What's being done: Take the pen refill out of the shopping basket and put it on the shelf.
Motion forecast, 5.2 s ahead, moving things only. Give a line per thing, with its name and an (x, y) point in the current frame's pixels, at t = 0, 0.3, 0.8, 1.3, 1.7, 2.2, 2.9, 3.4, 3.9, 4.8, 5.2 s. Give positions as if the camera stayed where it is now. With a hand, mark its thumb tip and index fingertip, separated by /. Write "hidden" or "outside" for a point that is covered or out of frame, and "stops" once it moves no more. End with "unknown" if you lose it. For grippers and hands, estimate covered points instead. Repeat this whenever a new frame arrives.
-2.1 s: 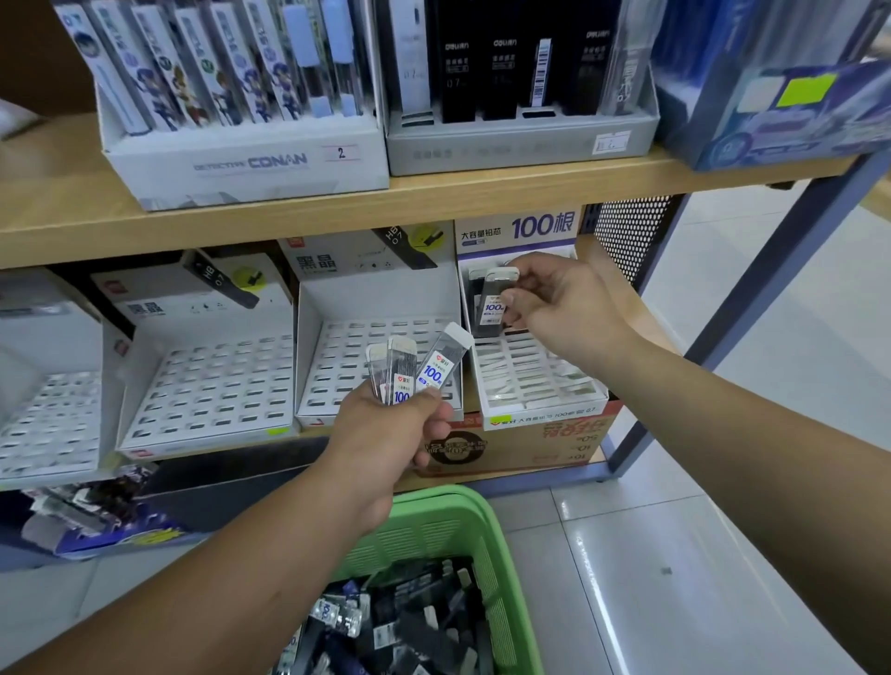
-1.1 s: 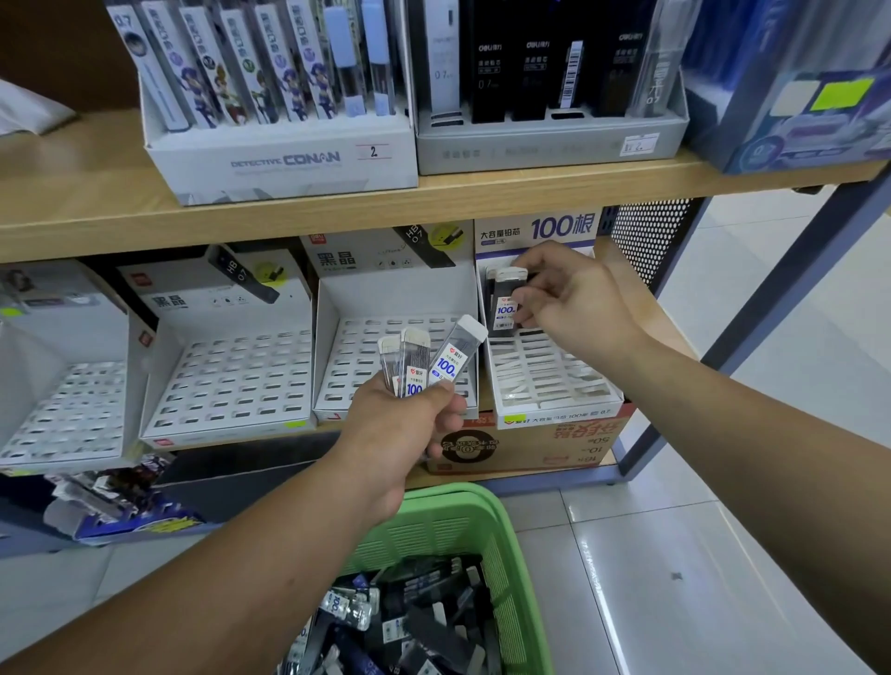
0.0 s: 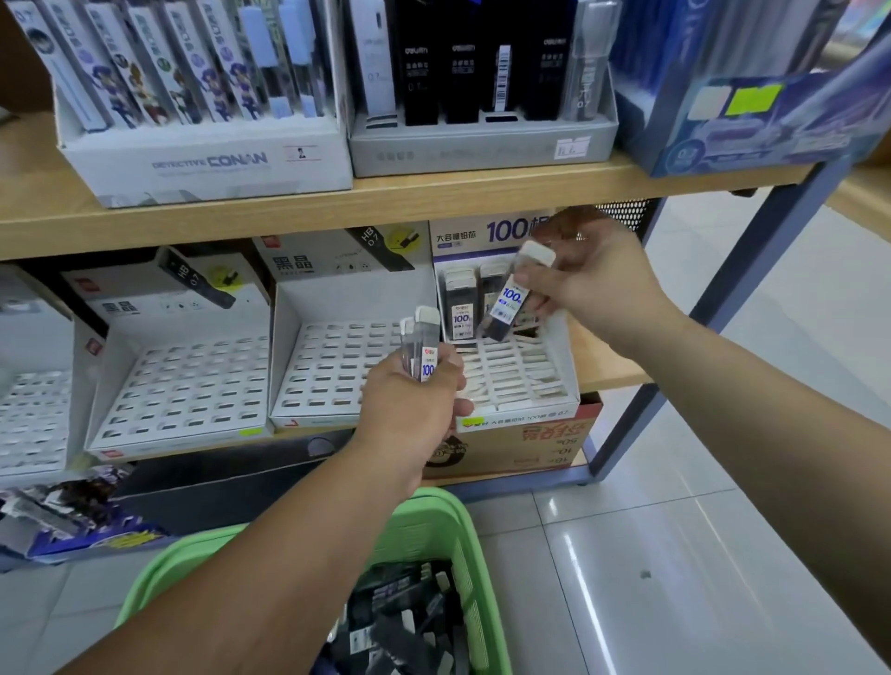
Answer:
white-capped refill case labelled 100: (514, 292) (505, 302) (493, 304) stops
white-capped refill case labelled 100: (427, 347) (439, 359) (435, 360) (476, 356) (540, 294) (531, 305) (528, 303) hidden hidden hidden hidden
white-capped refill case labelled 100: (408, 345) (420, 356) (416, 354) (435, 348) (433, 354) (431, 356) (435, 358) (444, 350) (471, 321) (466, 312) (469, 312)
left hand: (454, 359)/(459, 356) (460, 372)/(464, 368) (456, 373)/(457, 373) (484, 354)/(482, 351) (470, 358)/(470, 359) (468, 369)/(469, 361) (457, 385)/(458, 374) (464, 370)/(466, 364) (452, 390)/(436, 367) stops
right hand: (519, 278)/(532, 256) (508, 300)/(519, 286) (506, 289)/(502, 263) (492, 297)/(499, 294) (560, 274)/(555, 264) (545, 291)/(539, 281) (540, 288)/(534, 267) (475, 293)/(484, 290) (475, 299)/(485, 274) (466, 297)/(472, 281) (469, 298)/(474, 280)

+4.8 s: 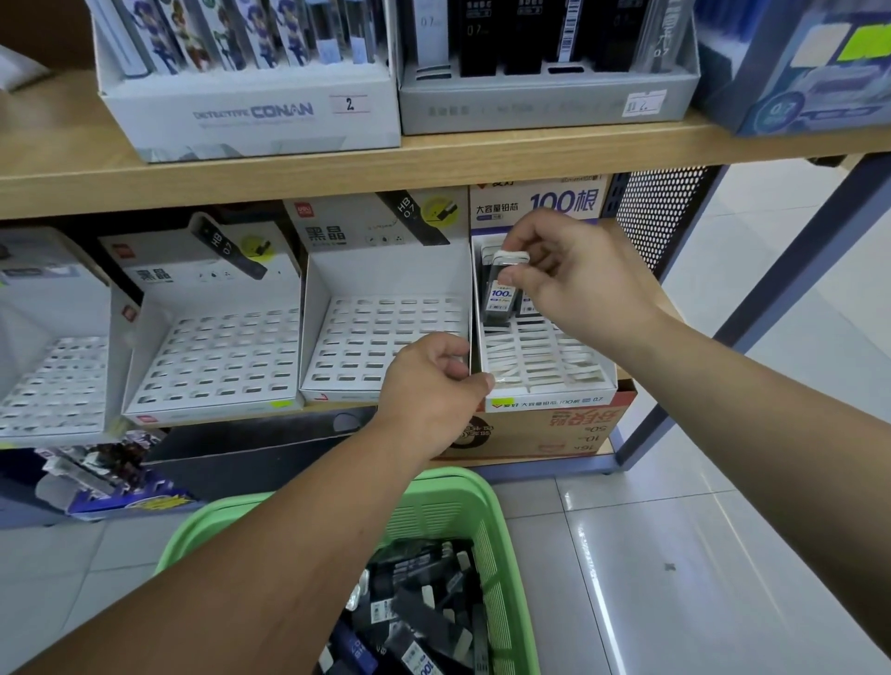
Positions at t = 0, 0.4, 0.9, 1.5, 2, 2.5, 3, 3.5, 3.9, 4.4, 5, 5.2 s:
white-capped refill case labelled 100: hidden hidden hidden hidden hidden hidden (400, 629) (413, 607) (399, 636) (404, 643) (410, 650) (407, 622)
white-capped refill case labelled 100: hidden hidden hidden hidden hidden hidden hidden hidden hidden outside outside (424, 661)
white-capped refill case labelled 100: hidden hidden hidden hidden hidden hidden hidden hidden outside outside outside (317, 655)
white-capped refill case labelled 100: hidden hidden hidden hidden hidden hidden hidden hidden hidden (345, 668) (315, 635) (318, 590)
left hand: (491, 372)/(473, 345) (490, 373)/(471, 346) (490, 371)/(472, 343) (484, 372)/(477, 348) (459, 374)/(448, 345) (325, 627)/(333, 591) outside/(343, 645) outside outside outside (314, 665)/(310, 635) (318, 627)/(327, 609)
right hand: (507, 272)/(514, 256) (510, 274)/(515, 255) (499, 288)/(498, 272) (501, 283)/(500, 251) (489, 292)/(504, 274) (372, 661)/(395, 638) outside/(403, 605) (410, 635)/(411, 608) (377, 635)/(377, 617) (378, 646)/(385, 632) (375, 644)/(378, 640) (359, 609)/(374, 596)

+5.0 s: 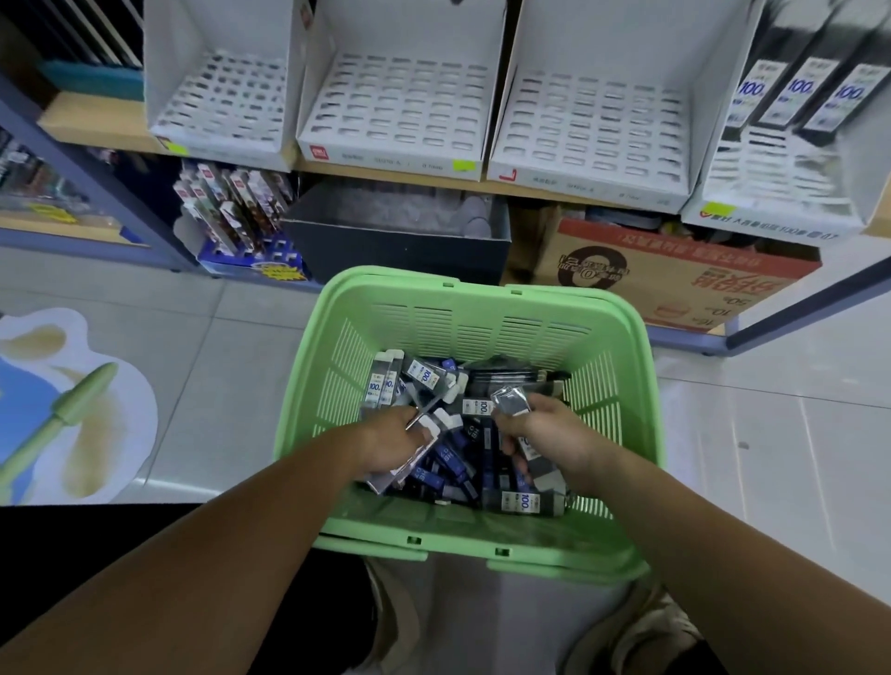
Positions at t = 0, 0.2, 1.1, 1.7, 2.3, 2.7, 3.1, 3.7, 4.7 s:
white-capped refill case labelled 100: (526, 434) (530, 412) (543, 418) (722, 298) outside outside (873, 88) outside (837, 71)
white-capped refill case labelled 100: (543, 466) (542, 443) (553, 456) (666, 305) outside (860, 199) (820, 214) (807, 205) (780, 155)
white-capped refill case labelled 100: (404, 457) (435, 420) (479, 321) (541, 181) outside (809, 86) (778, 103) (753, 119) (724, 122)
white-capped refill case labelled 100: hidden hidden hidden (525, 170) outside (798, 72) (764, 94) (743, 109) (715, 113)
white-capped refill case labelled 100: (427, 408) (439, 372) (460, 396) (547, 138) outside (847, 29) (819, 55) (790, 70) (747, 72)
left hand: (430, 427)/(418, 408) (442, 398)/(442, 390) (503, 419)/(461, 430) (574, 204)/(543, 244) outside/(848, 69) (853, 122)/(816, 136) (817, 143)/(797, 139) (775, 142)/(771, 154) (754, 143)/(746, 150)
right hand: (496, 422)/(495, 421) (489, 390)/(497, 387) (519, 413)/(524, 415) (651, 304)/(637, 302) outside outside outside outside (870, 55)/outside

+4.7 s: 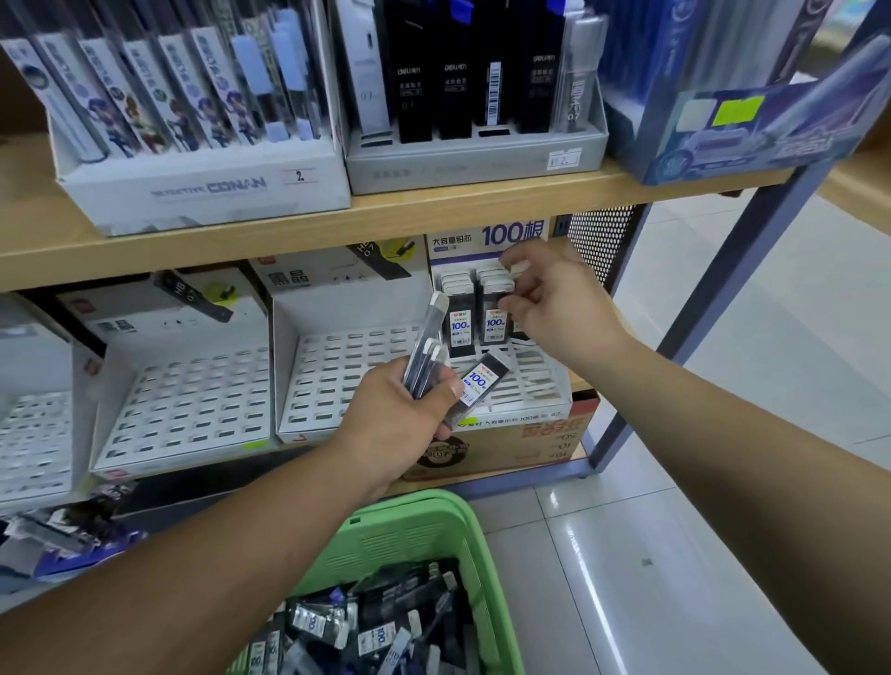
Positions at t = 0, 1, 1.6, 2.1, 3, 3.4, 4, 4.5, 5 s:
white-capped refill case labelled 100: (476, 383) (599, 286) (562, 303) (559, 295) (547, 309) (542, 307) (530, 329) stops
white-capped refill case labelled 100: (429, 372) (469, 361) (469, 364) (469, 364) (466, 370) (464, 372) (454, 400) (471, 375) (457, 339)
white-capped refill case labelled 100: (419, 367) (445, 358) (447, 364) (450, 363) (449, 368) (447, 370) (450, 362) (439, 350) (404, 345)
white-capped refill case labelled 100: (427, 338) (453, 328) (459, 333) (461, 333) (460, 337) (461, 339) (443, 334) (426, 314) (392, 315)
left hand: (454, 380)/(453, 385) (478, 370)/(475, 365) (481, 375)/(479, 369) (482, 377)/(480, 369) (483, 378)/(480, 370) (482, 381)/(479, 373) (474, 375)/(480, 380) (474, 340)/(475, 354) (432, 351)/(436, 363)
right hand: (507, 301)/(503, 272) (558, 271)/(571, 248) (539, 302)/(537, 283) (533, 282)/(524, 265) (528, 298)/(527, 282) (529, 293)/(522, 275) (535, 313)/(528, 256) (491, 305)/(498, 290) (481, 327)/(465, 298)

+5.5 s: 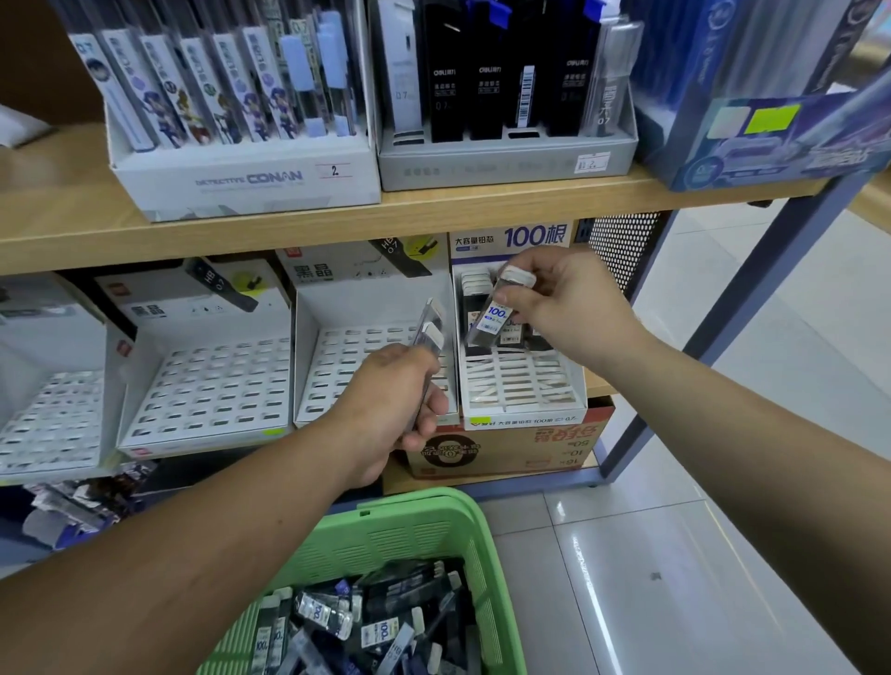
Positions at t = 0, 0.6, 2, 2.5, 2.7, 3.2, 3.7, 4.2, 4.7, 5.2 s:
white-capped refill case labelled 100: (497, 309) (475, 320) (499, 318) stops
white-capped refill case labelled 100: (429, 353) (434, 356) (516, 350) (527, 335) (524, 325) (529, 316) (515, 323) (526, 320) stops
white-capped refill case labelled 100: (426, 327) (435, 326) (468, 333) (465, 323) (474, 326) (469, 336) (470, 337) (527, 343) (535, 315) (558, 311)
left hand: (432, 365)/(437, 372) (439, 370)/(444, 370) (491, 339)/(495, 351) (473, 334)/(480, 348) (482, 338)/(495, 347) (471, 350)/(482, 354) (472, 352)/(483, 360) (541, 370)/(523, 347) (517, 351)/(525, 348) (491, 367)/(496, 347)
right hand: (497, 292)/(501, 289) (481, 310)/(474, 299) (531, 310)/(533, 303) (532, 307)/(538, 300) (533, 301)/(535, 282) (522, 297)/(521, 276) (518, 301)/(506, 285) (536, 306)/(540, 297) (547, 305)/(544, 290) (566, 298)/(562, 288)

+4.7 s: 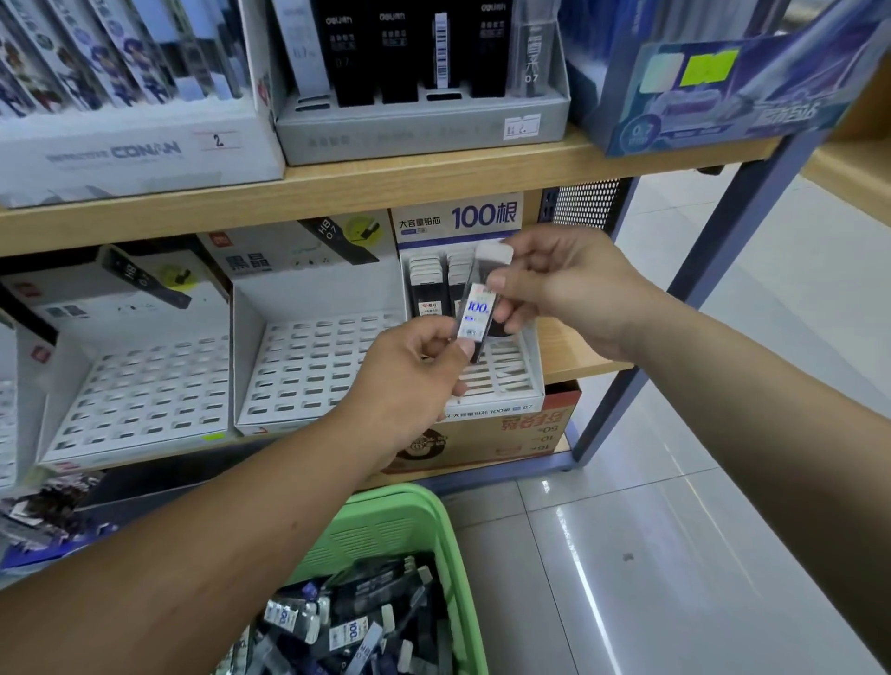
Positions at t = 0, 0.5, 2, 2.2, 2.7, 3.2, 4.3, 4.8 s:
white-capped refill case labelled 100: (480, 299) (507, 293) (498, 296) stops
left hand: (465, 338)/(474, 335) (442, 357)/(447, 334) (407, 370)/(415, 357) (398, 386)/(410, 374) (417, 375)/(423, 356) (419, 375)/(429, 357) (408, 375)/(417, 356) (297, 514)/(301, 493)
right hand: (495, 288)/(492, 272) (517, 279)/(511, 269) (497, 302)/(515, 229) (490, 295)/(515, 246) (495, 284)/(493, 237) (494, 285)/(490, 245) (501, 286)/(512, 226) (335, 599)/(361, 586)

